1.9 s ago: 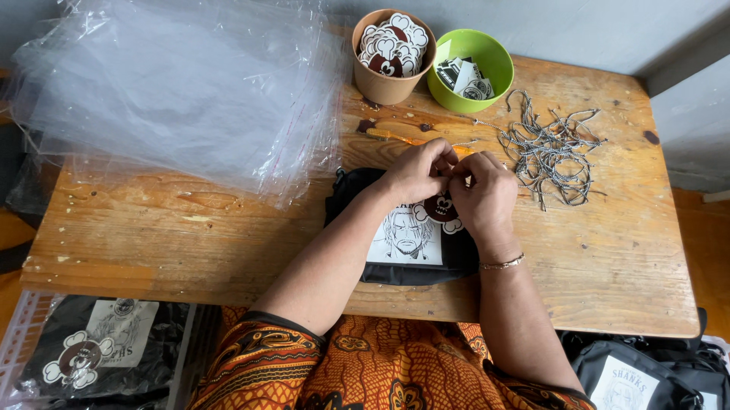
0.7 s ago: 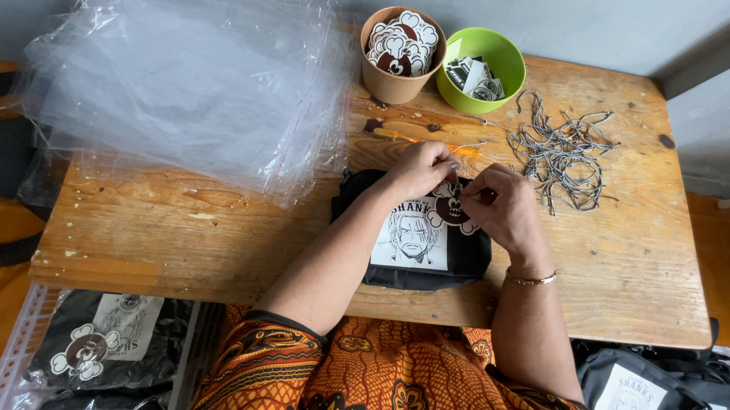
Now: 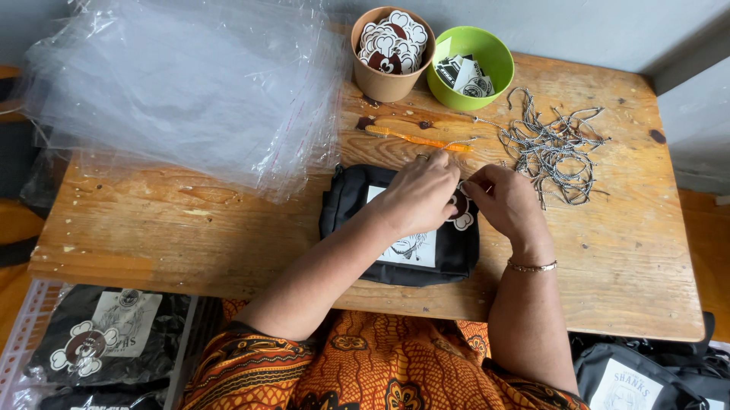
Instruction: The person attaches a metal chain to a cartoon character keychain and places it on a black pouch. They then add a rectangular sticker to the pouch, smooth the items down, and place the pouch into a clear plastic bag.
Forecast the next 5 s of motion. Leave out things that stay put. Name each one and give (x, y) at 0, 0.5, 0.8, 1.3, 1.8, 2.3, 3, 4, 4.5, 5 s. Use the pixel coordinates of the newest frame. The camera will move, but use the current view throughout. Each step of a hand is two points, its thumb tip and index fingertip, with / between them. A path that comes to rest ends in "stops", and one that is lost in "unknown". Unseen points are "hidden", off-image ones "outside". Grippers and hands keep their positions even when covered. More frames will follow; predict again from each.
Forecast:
left hand: (451, 207)/(452, 179) (458, 257)/(438, 185) (459, 245)/(441, 188) (461, 246)/(459, 186) (461, 246)/(463, 185) (467, 233)/(443, 174) (460, 233)/(440, 171) (455, 223)/(433, 190) (463, 210)/(435, 189) (464, 207)/(439, 180)
right hand: (468, 188)/(473, 184) (459, 203)/(470, 180) (460, 196)/(472, 172) (477, 166)/(471, 154) (451, 155)/(439, 147) (479, 140)/(484, 135) (452, 161)/(448, 156) (455, 75)/(473, 80) (448, 76)/(476, 72) (483, 67)/(481, 71)

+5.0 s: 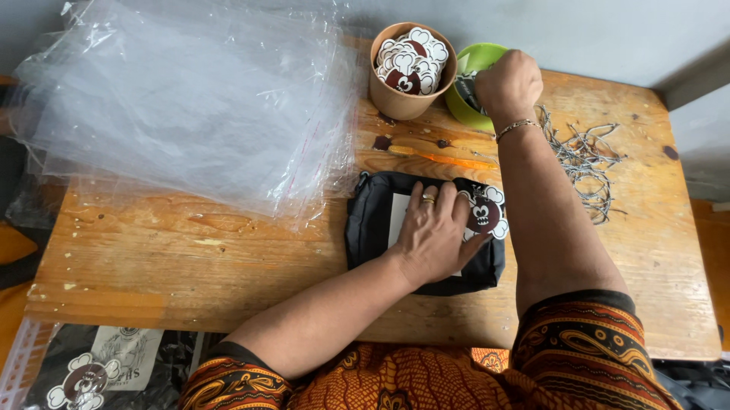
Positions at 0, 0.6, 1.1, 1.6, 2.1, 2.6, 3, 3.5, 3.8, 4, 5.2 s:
rectangular CHIPIND sticker: (468, 89) (476, 139) (471, 207) (463, 212) (466, 211) (462, 203) (464, 216) (431, 258) (431, 265) stops
left hand: (491, 235)/(462, 204) (465, 198)/(452, 192) (463, 181)/(458, 185) (459, 189)/(459, 191) (463, 190)/(462, 187) (465, 200)/(464, 188) (449, 184)/(452, 184) (431, 207)/(420, 203) (434, 216)/(423, 203) (433, 215)/(423, 201) (421, 178)/(411, 169)
right hand: (498, 82)/(497, 85) (493, 127)/(490, 132) (476, 204)/(482, 207) (466, 217)/(466, 216) (468, 218)/(469, 216) (462, 214)/(465, 207) (466, 218)/(462, 212) (432, 252)/(433, 249) (436, 259)/(435, 254) (435, 261)/(435, 254) (473, 180)/(470, 174)

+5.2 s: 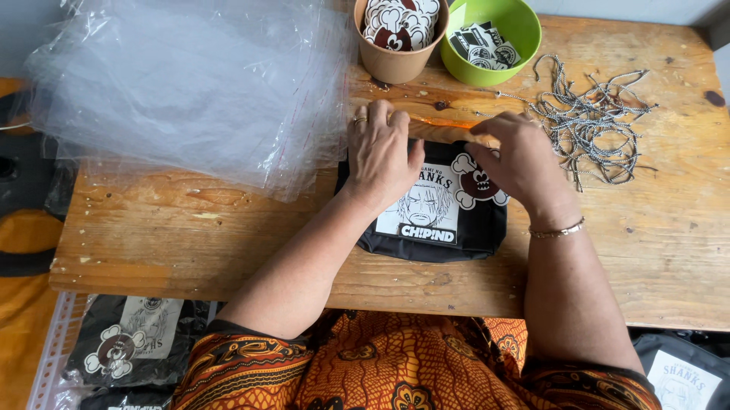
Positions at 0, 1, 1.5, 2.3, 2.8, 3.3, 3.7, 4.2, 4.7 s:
black pouch with white portrait print: (422, 199) (434, 236) (446, 222) (449, 212) stops
skull-and-crossbones keychain tag: (481, 181) (493, 226) (506, 215) (511, 217) (512, 214) (518, 215) (519, 215) (515, 217) (512, 218)
rectangular CHIPIND sticker: (428, 233) (431, 269) (453, 260) (451, 254) (456, 252) (453, 248) (454, 248) (457, 255) (453, 250)
left hand: (415, 140)/(403, 131) (426, 152)/(406, 143) (417, 170)/(400, 168) (417, 162)/(408, 157) (397, 179)/(396, 154) (388, 148)/(394, 136) (381, 154)/(394, 137) (398, 159)/(408, 149) (409, 108)/(423, 113)
right hand: (472, 139)/(470, 134) (436, 187)/(437, 176) (452, 173)/(450, 162) (449, 166)/(451, 168) (453, 167)/(454, 168) (458, 162)/(458, 160) (457, 165)/(457, 162) (449, 169)/(449, 168) (453, 164)/(453, 163)

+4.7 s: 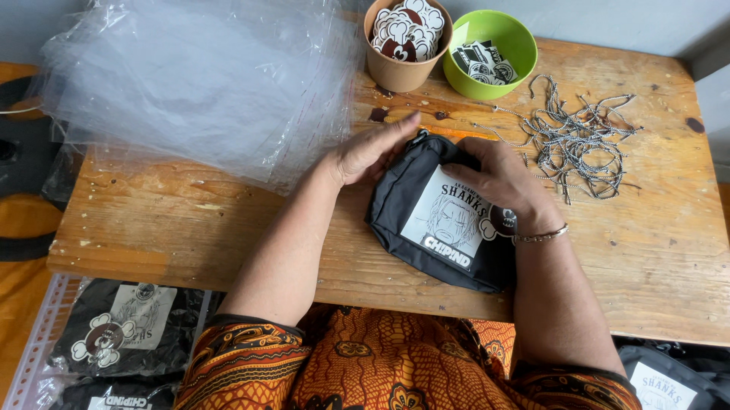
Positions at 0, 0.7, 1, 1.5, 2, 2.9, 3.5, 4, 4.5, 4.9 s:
black pouch with white portrait print: (446, 211) (439, 208) (438, 211) (433, 204) (422, 193) stops
skull-and-crossbones keychain tag: (504, 220) (507, 220) (509, 216) (494, 192) (482, 181) (482, 181) (482, 181) (483, 174) stops
rectangular CHIPIND sticker: (447, 251) (441, 245) (441, 246) (436, 239) (426, 225) stops
left hand: (412, 115)/(424, 121) (419, 162)/(415, 159) (425, 158)/(410, 146) (391, 161)/(386, 132) (435, 208)/(429, 164) (438, 205)/(432, 160) (434, 198)/(432, 156) (430, 198)/(429, 159) (438, 188)/(431, 136) (449, 195)/(434, 149)
right hand: (450, 170)/(450, 169) (440, 175)/(444, 167) (436, 174)/(440, 166) (475, 147)/(486, 122) (439, 208)/(459, 172) (432, 223)/(437, 174) (451, 202)/(455, 174) (485, 184)/(514, 158) (484, 189)/(495, 176) (472, 194)/(484, 190)

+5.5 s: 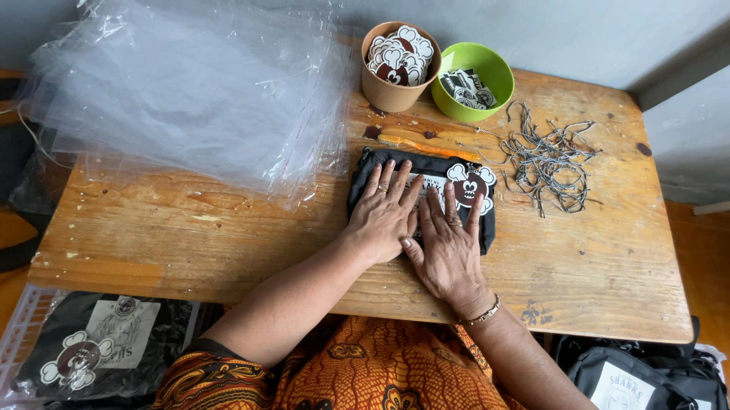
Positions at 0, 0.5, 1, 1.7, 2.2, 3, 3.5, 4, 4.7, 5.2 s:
skull-and-crossbones keychain tag: (470, 190) (470, 190) (470, 190) (470, 190) (470, 190) (470, 190) (470, 190) (470, 190) (470, 190) (449, 176)
left hand: (415, 218)/(421, 179) (413, 216)/(425, 181) (416, 216)/(424, 180) (422, 210)/(420, 180) (411, 201)/(410, 172) (410, 195)/(411, 170) (424, 199)/(421, 170) stops
right hand: (399, 240)/(421, 198) (403, 242)/(419, 204) (437, 269)/(455, 228) (475, 210)/(473, 203) (412, 228)/(416, 222) (437, 206)/(436, 200) (423, 190)/(432, 166) (422, 184)/(432, 168) (424, 188)/(427, 165) (463, 181)/(474, 164)

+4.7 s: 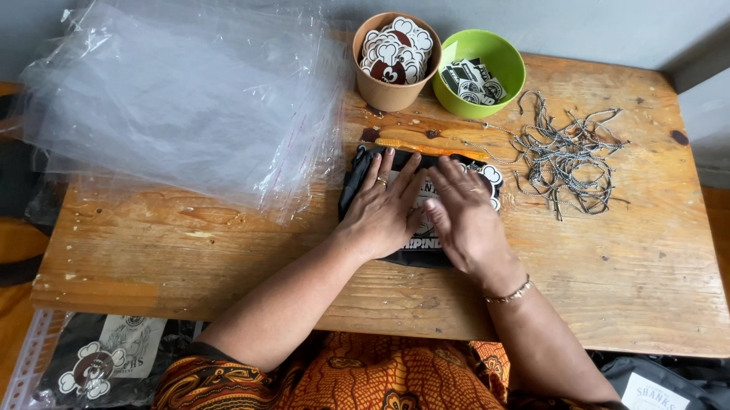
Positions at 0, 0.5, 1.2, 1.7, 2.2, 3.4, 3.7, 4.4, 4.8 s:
skull-and-crossbones keychain tag: (476, 187) (453, 180) (466, 185) (456, 182) stops
left hand: (426, 210)/(426, 174) (424, 208)/(421, 170) (427, 202)/(418, 168) (419, 195)/(403, 163) (409, 182)/(377, 154) (432, 212)/(418, 167) (426, 213)/(412, 162) (421, 183)/(414, 155) (447, 210)/(427, 176)
right hand: (423, 198)/(428, 170) (469, 185)/(481, 166) (459, 197)/(461, 181) (426, 194)/(437, 167) (425, 199)/(438, 166) (440, 223)/(482, 141) (456, 219)/(500, 140) (434, 194)/(446, 161) (434, 204)/(446, 163)

